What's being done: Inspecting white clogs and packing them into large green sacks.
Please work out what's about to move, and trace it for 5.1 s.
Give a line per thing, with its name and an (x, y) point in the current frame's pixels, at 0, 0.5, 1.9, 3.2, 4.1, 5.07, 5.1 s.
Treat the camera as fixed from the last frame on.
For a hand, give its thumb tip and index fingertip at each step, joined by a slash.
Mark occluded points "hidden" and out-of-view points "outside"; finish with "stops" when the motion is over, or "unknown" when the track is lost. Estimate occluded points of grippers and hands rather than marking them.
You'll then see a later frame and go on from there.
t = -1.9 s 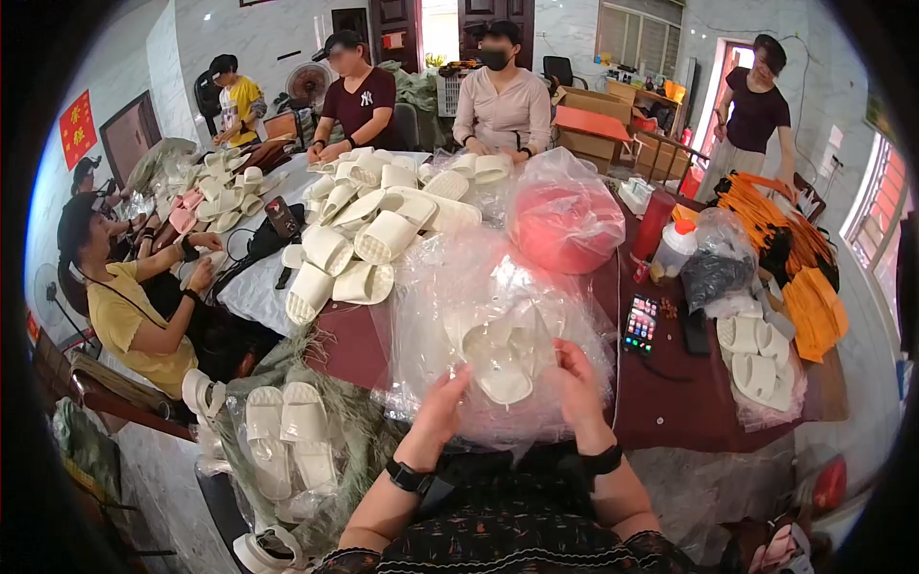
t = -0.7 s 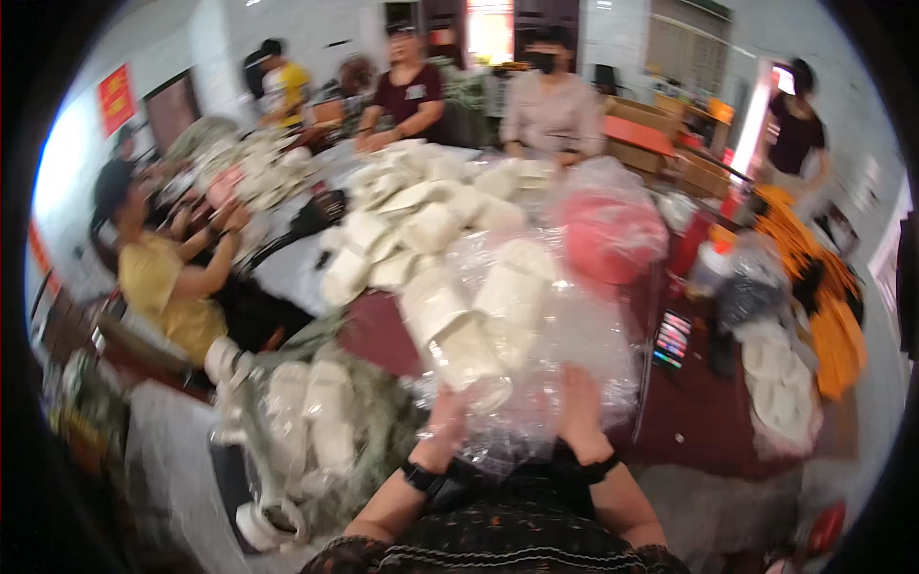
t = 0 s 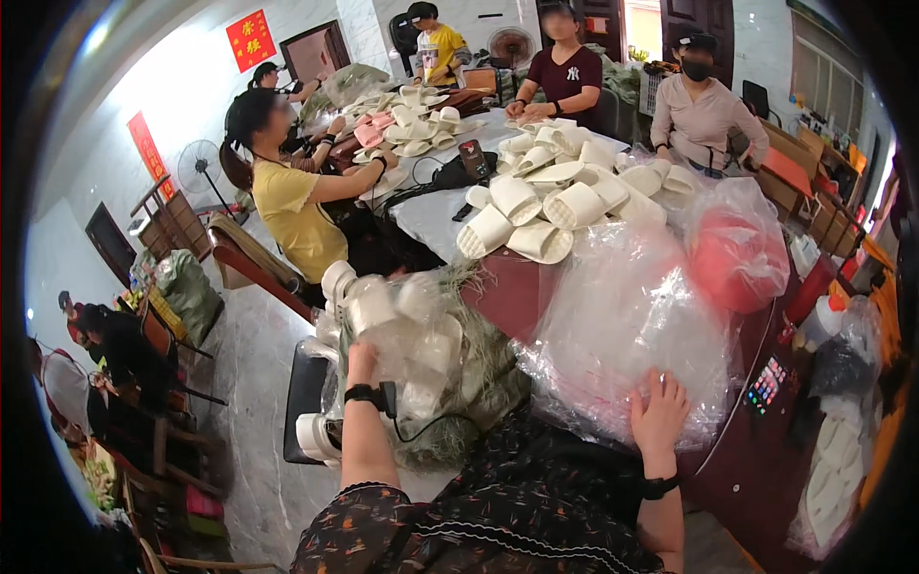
bagged pair of white slippers: (391, 313) (407, 333) (427, 333) stops
white slipper: (540, 243) (540, 243) (540, 243) (571, 240) (606, 121) (708, 401) (708, 402)
white slipper: hidden hidden hidden hidden (578, 178) (659, 356) (659, 356)
left hand: (375, 348)/(377, 348) (361, 347)/(355, 349) (682, 457)/(721, 446) (595, 220)/(589, 228) (525, 96)/(545, 99) (619, 390)/(639, 339) (614, 395)/(636, 346)

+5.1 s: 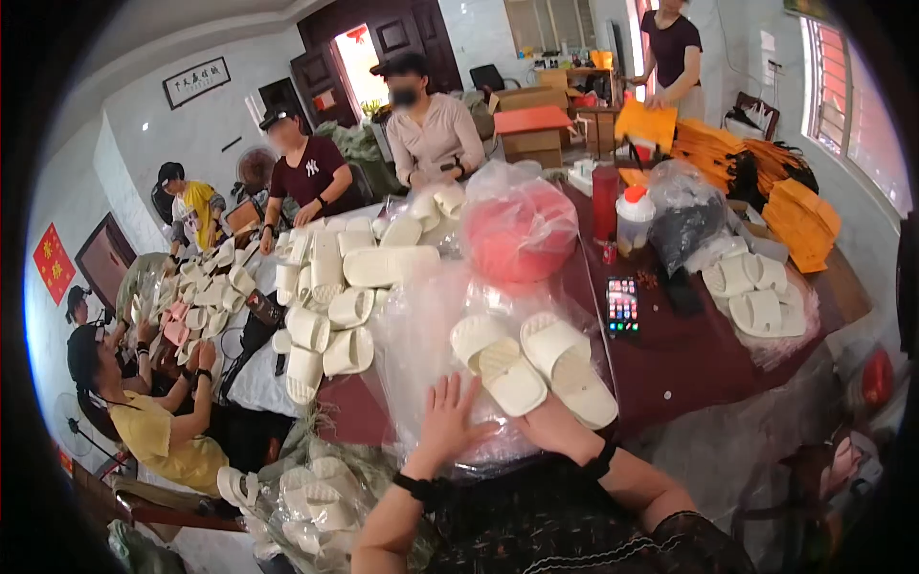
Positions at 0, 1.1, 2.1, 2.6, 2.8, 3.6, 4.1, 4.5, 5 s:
white slipper: (569, 369) (517, 350) (422, 410) (433, 414) (444, 405) (501, 366) (499, 348) (507, 347) (600, 360)
white slipper: (498, 364) (498, 364) (498, 364) (479, 355) (480, 352) (544, 330) (546, 321) (544, 315) (544, 346)
left hand: (492, 426)/(473, 379) (494, 427)/(472, 383) (480, 416)/(474, 386) (483, 419)/(469, 383) (491, 424)/(472, 385) (500, 425)/(476, 381) (503, 423)/(479, 377) (504, 431)/(495, 376) (494, 403)/(493, 381)
right hand: (511, 411)/(506, 381) (565, 387)/(552, 366) (456, 469)/(437, 434) (436, 408)/(471, 373) (450, 384)/(475, 373) (508, 345)/(531, 345) (510, 326)/(533, 332) (519, 324)/(539, 334) (620, 344)/(615, 363)

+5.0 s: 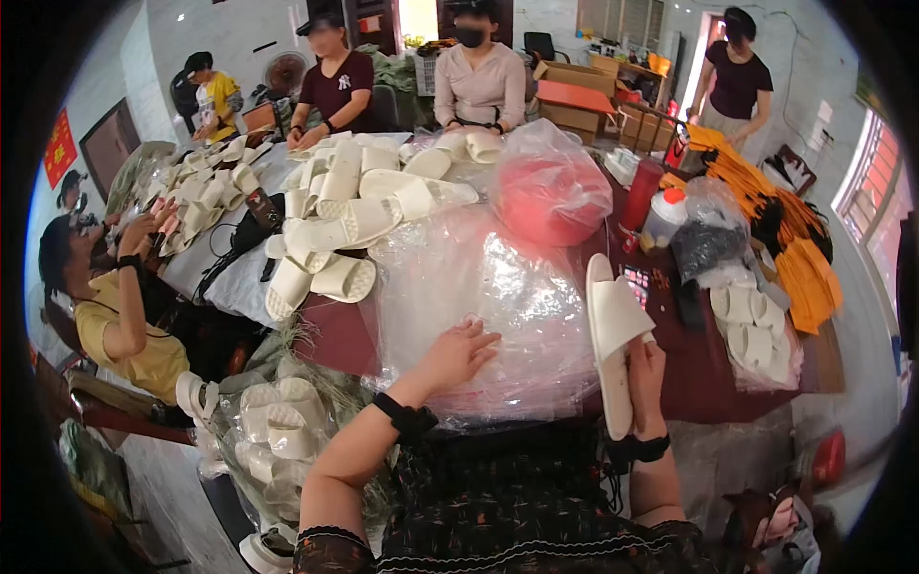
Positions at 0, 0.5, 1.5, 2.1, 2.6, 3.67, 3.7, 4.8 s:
white slipper: (612, 342) (518, 417) (536, 427) (549, 411) (520, 428) (507, 392) (507, 397) (522, 380)
white slipper: (557, 314) (552, 357) (565, 360) (591, 371) (559, 380) (555, 344) (550, 345) (573, 335)
clear plastic bag: (485, 316) (497, 306) (488, 307) (494, 312) (501, 304) (494, 305) (495, 306) (510, 305)
left hand: (492, 358)/(495, 335) (484, 318)/(489, 314) (490, 370)/(499, 342) (491, 371)/(498, 335) (493, 325)/(497, 319) (494, 298)/(501, 286) (495, 299)/(501, 288) (494, 320)/(500, 298)
right hand: (634, 331)/(624, 350) (554, 400)/(555, 394) (568, 412)/(564, 402) (571, 396)/(586, 411) (541, 416)/(555, 420) (523, 372)/(540, 380) (521, 382)/(539, 389) (541, 362)/(552, 374)

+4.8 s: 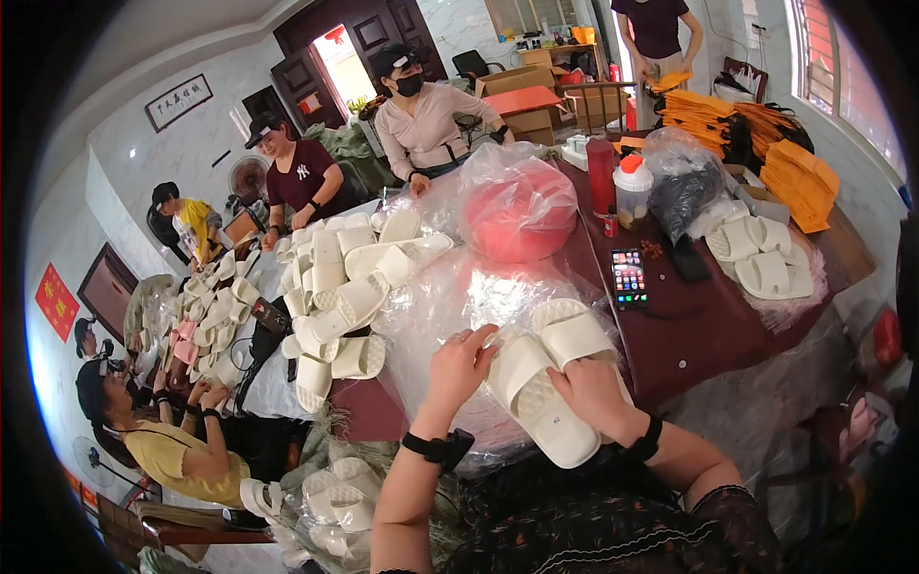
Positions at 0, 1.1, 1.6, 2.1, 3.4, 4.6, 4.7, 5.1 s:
white slipper: (538, 397) (532, 408) (476, 315) (465, 335) (455, 345) stops
white slipper: (574, 339) (554, 340) (525, 292) (515, 304) (504, 313) (510, 330) stops
left hand: (495, 352)/(493, 330) (501, 348)/(506, 328) (499, 337)/(509, 321) (512, 408)/(524, 384) (472, 402)/(443, 380) (471, 402)/(444, 376) (472, 403)/(446, 376) (456, 397)/(446, 375)
right hand: (549, 375)/(567, 382) (532, 363)/(550, 368) (500, 316)/(503, 316) (489, 324)/(503, 333) (495, 366)/(483, 347) (567, 348)/(574, 325) (572, 345)/(576, 326) (593, 345)/(582, 329)

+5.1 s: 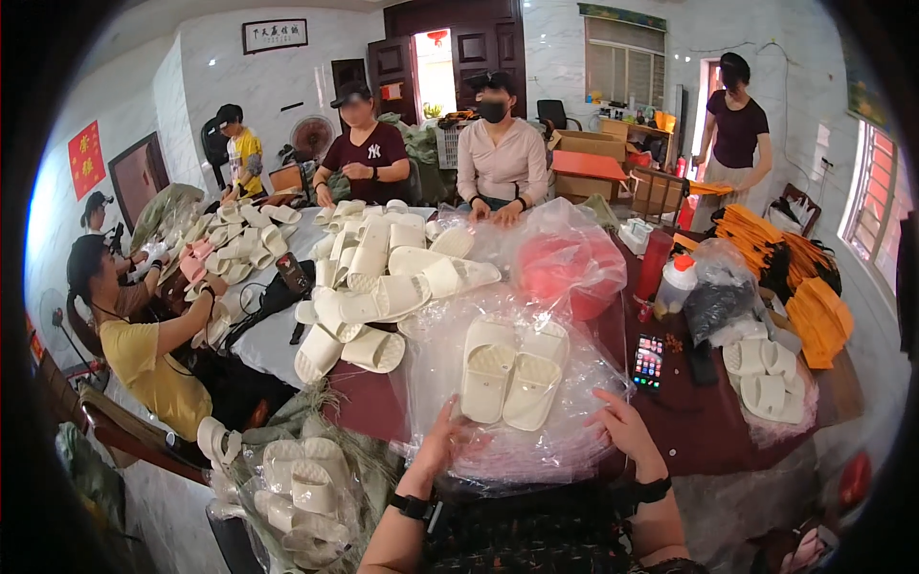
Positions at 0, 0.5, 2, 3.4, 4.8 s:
left hand: (463, 420)/(457, 397) (443, 425)/(440, 400) (474, 415)/(464, 424) outside (502, 417)/(483, 403)
right hand: (604, 413)/(597, 396) (589, 423)/(585, 414) (524, 434)/(524, 414) stops

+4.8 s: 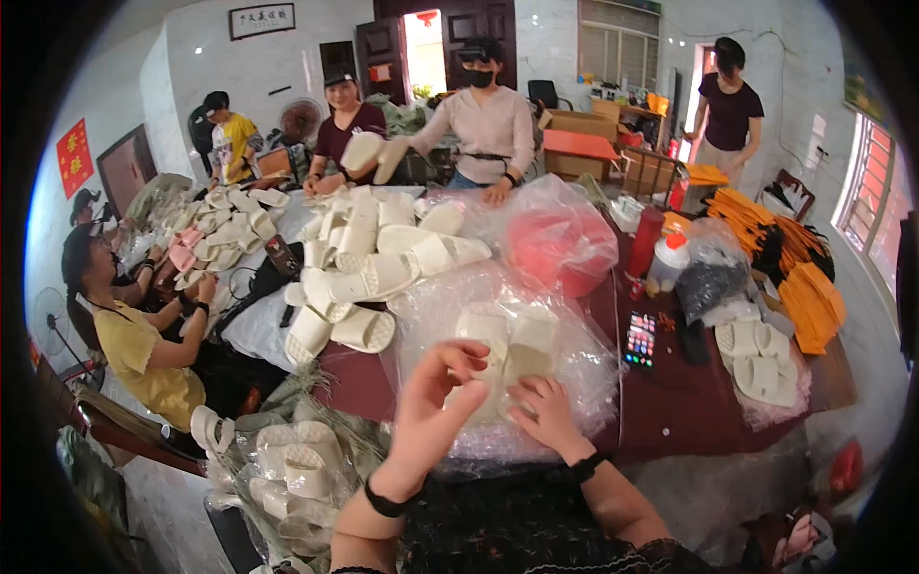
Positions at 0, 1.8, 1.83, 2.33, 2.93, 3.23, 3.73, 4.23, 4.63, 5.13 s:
white slipper: (481, 344) (484, 357) (487, 353) (474, 353) (454, 347) (463, 346) (436, 359) (245, 422) (261, 435) (261, 435)
white slipper: (533, 352) (529, 347) (531, 344) (523, 357) (532, 347) (540, 334) (498, 334) (294, 431) stops
clear plastic bag: (505, 359) (504, 358) (507, 354) (497, 356) (495, 350) (501, 344) (470, 350) (272, 430) (284, 437) (284, 437)
left hand: (484, 392)/(464, 378) (467, 376)/(467, 365) (470, 375)/(470, 363) (473, 393)/(471, 379) (456, 395)/(454, 374) (478, 397)/(476, 377) (455, 394)/(459, 381) (263, 452)/(262, 450) (268, 453)/(236, 430) (323, 445)/(292, 431)
right hand: (514, 413)/(514, 393) (514, 406)/(514, 385) (513, 406)/(513, 385) (517, 404)/(519, 382) (529, 382)/(540, 348) (527, 371)/(541, 347) (542, 384)/(548, 364) (521, 404)/(528, 383) (515, 414)/(524, 389) (507, 424)/(513, 398)

